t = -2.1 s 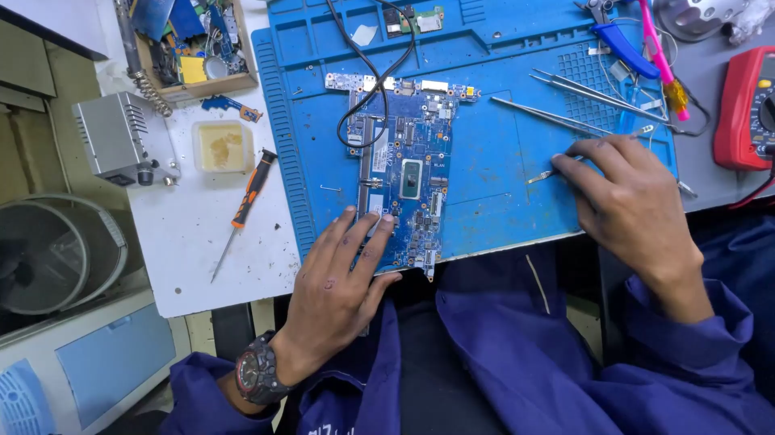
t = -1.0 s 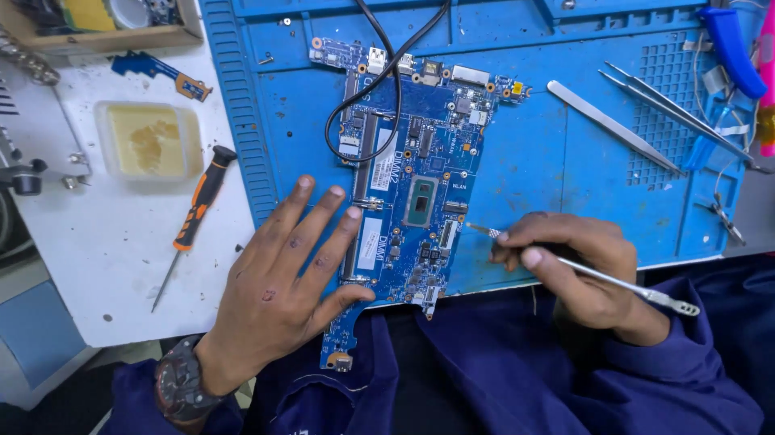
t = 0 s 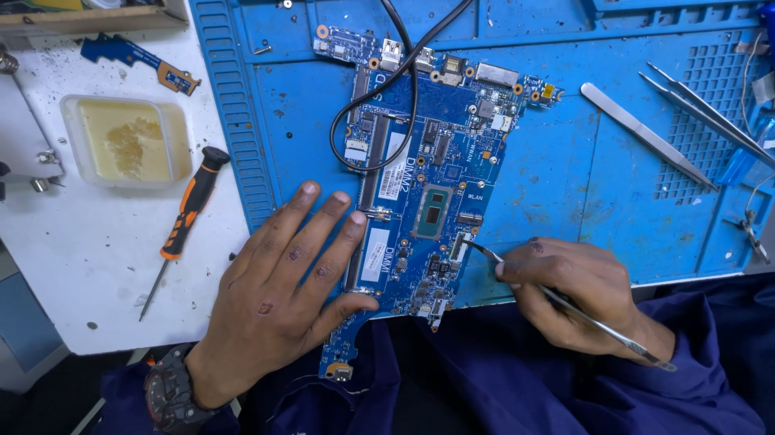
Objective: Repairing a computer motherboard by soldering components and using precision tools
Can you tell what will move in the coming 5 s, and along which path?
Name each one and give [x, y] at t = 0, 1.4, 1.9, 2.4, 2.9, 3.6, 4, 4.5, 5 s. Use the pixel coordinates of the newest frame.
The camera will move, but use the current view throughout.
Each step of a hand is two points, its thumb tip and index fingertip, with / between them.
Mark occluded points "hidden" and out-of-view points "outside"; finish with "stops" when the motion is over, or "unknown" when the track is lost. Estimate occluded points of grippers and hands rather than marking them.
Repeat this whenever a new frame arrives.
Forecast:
slim metal scraper tool: [567, 304] [566, 335] [563, 327] [539, 322] [548, 318] stops
left hand: [380, 306]/[362, 221] [429, 310]/[408, 222] [402, 262]/[379, 226] [397, 256]/[370, 225] [393, 257]/[370, 226] [392, 252]/[373, 223] [394, 247]/[376, 220] [397, 249]/[380, 217] [399, 251]/[383, 218]
right hand: [512, 274]/[502, 274] [514, 302]/[500, 304] [509, 295]/[508, 280] [492, 293]/[489, 296] [499, 293]/[499, 293] [498, 283]/[494, 284] [500, 280]/[492, 283] stops

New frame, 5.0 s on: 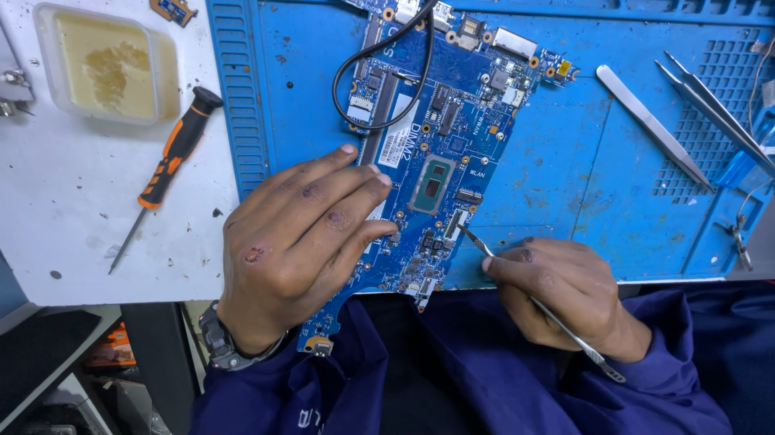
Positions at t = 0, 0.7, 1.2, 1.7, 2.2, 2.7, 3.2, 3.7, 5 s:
slim metal scraper tool: [540, 304] [568, 295] [544, 289] [550, 290] [548, 289] [547, 286] [548, 280] [551, 288] [553, 291]
left hand: [399, 221]/[387, 184] [389, 233]/[380, 190] [390, 222]/[382, 183] [387, 218]/[380, 180] [388, 220]/[379, 178] [388, 215]/[381, 179] stops
right hand: [502, 262]/[486, 265] [511, 256]/[508, 250] [499, 258]/[497, 251] [500, 255]/[501, 249] [499, 254]/[497, 247] [498, 253]/[494, 245] [500, 252]/[499, 244] [504, 253]/[501, 252] [501, 258]/[499, 253]

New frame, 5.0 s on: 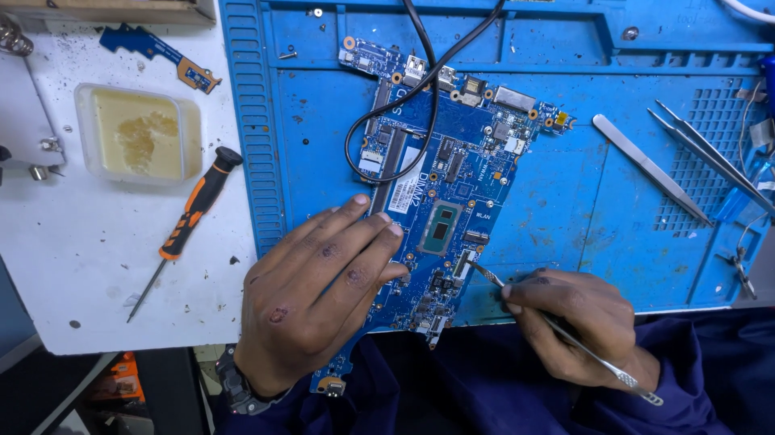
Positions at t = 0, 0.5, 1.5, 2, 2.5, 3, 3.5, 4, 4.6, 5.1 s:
slim metal scraper tool: [564, 335] [572, 340] [558, 347] [567, 347] [565, 350] [570, 359] [572, 357] [581, 359] [558, 339] [541, 334]
right hand: [511, 301]/[510, 296] [517, 302]/[511, 300] [518, 308]/[505, 305] [521, 310]/[511, 304] [521, 311]/[511, 308] [523, 332]/[530, 324] [526, 322]/[523, 315] [535, 329]/[528, 320] [522, 312]/[514, 303] [503, 303]/[504, 306]

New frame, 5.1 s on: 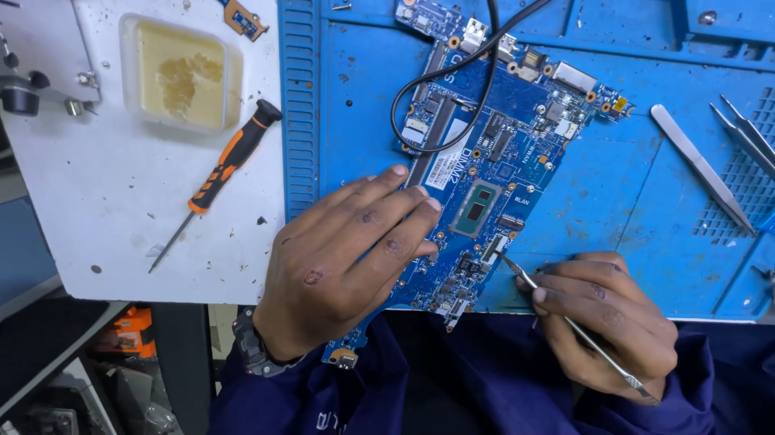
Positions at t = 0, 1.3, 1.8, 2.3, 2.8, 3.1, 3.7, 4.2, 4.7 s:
slim metal scraper tool: [575, 327] [571, 329] [571, 321] [567, 328] [570, 312] [570, 314] [564, 330] [557, 327] [555, 327]
left hand: [444, 249]/[437, 208] [441, 247]/[436, 208] [440, 250]/[436, 209] [439, 245]/[435, 208] [441, 245]/[435, 206] [440, 244]/[435, 207] [435, 243]/[435, 208] [423, 230]/[425, 212] [419, 227]/[419, 211]
right hand: [536, 293]/[538, 296] [533, 298]/[531, 299] [536, 287]/[539, 288] [534, 297]/[530, 299] [539, 283]/[542, 285] [535, 283]/[538, 287] [531, 301]/[528, 301] stops

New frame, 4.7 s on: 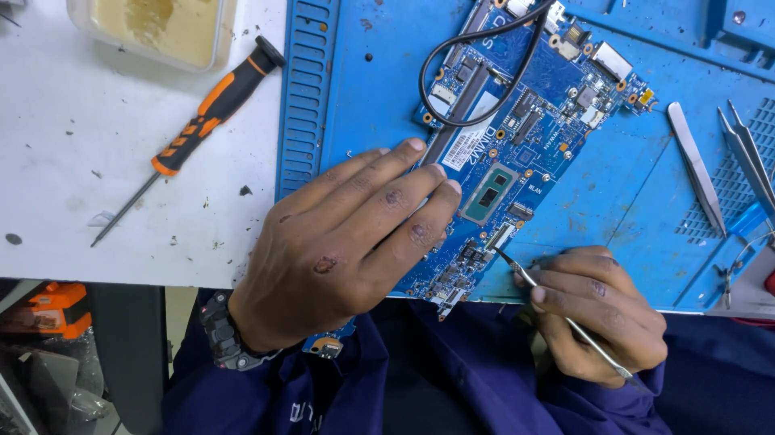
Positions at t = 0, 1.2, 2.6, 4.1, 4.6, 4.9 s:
blue laptop motherboard: [478, 179] [478, 179] [524, 297] [551, 200] [542, 193] [542, 193]
slim metal scraper tool: [567, 320] outside outside outside outside outside
left hand: [447, 210]/[452, 193] outside/[541, 389] outside [537, 376]/[656, 414] outside [490, 428]/outside
right hand: [537, 292]/[533, 294] [683, 336]/[696, 341] outside [644, 403]/[708, 376] outside/[551, 417] unknown

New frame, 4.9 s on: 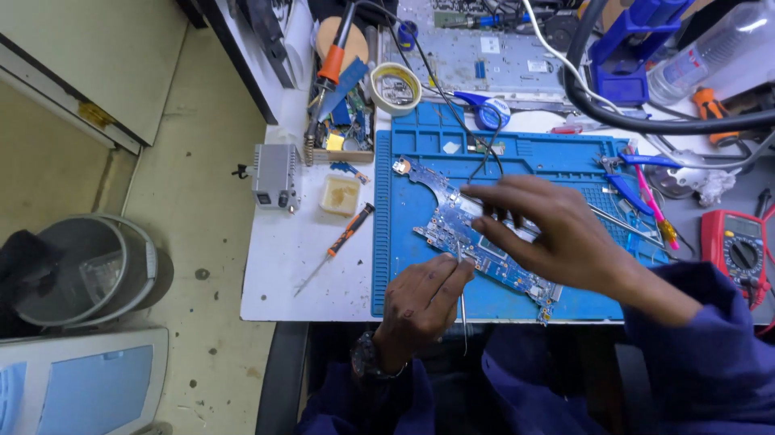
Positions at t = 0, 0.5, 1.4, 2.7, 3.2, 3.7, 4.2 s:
slim metal scraper tool: [463, 304] [407, 279] [501, 280] [452, 226] [456, 256] [506, 270] [506, 270]
orange and black soldering iron: [331, 66] [324, 63] [572, 140] [577, 174] [618, 240] outside outside
left hand: [468, 270]/[470, 263] [449, 270]/[455, 261] [475, 276]/[480, 263] [426, 242]/[423, 222] [453, 269]/[427, 228] [599, 349]/[586, 304] [629, 255]/[619, 260]
right hand: [476, 225]/[460, 194] [335, 33]/[353, 32] [561, 127]/[549, 128] [568, 174]/[554, 176] [610, 229]/[584, 220] [750, 237]/[734, 218] [765, 270]/[735, 241]

